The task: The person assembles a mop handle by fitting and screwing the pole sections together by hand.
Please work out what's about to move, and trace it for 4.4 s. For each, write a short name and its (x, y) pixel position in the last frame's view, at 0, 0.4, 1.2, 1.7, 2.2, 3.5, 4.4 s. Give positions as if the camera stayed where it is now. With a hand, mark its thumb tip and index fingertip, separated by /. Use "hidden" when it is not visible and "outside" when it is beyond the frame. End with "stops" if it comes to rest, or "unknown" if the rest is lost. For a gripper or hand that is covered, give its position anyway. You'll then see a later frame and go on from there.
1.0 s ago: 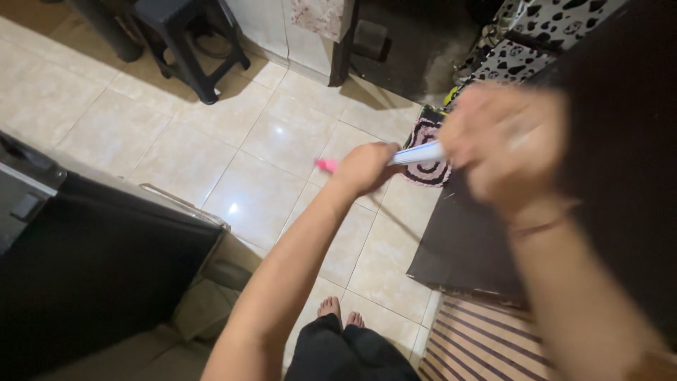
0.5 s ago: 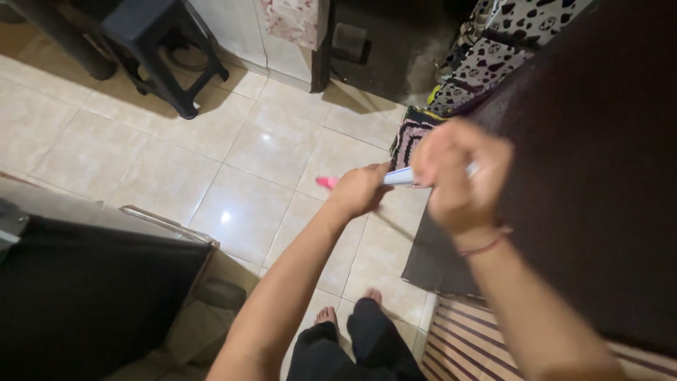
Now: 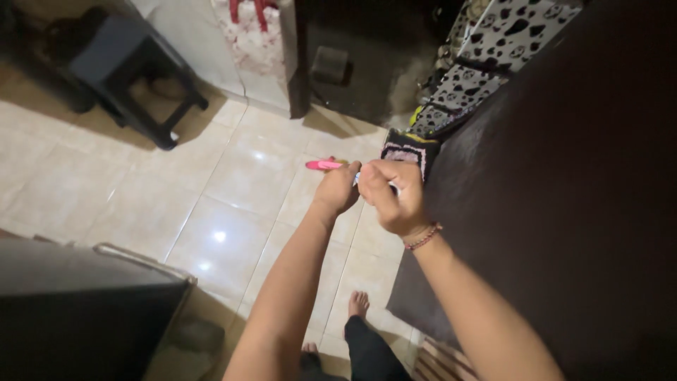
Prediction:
broom with white-blue handle and pink head: (355, 178) (402, 124) (420, 17) (393, 11) (410, 11) (236, 49) (348, 26)
left hand: (361, 184)/(358, 171) (396, 140)/(395, 127) (416, 53)/(413, 39) (395, 36)/(398, 29) (405, 51)/(404, 38) (242, 78)/(240, 64) (365, 33)/(360, 25)
right hand: (368, 169)/(374, 198) (430, 86)/(427, 110) outside outside outside outside outside

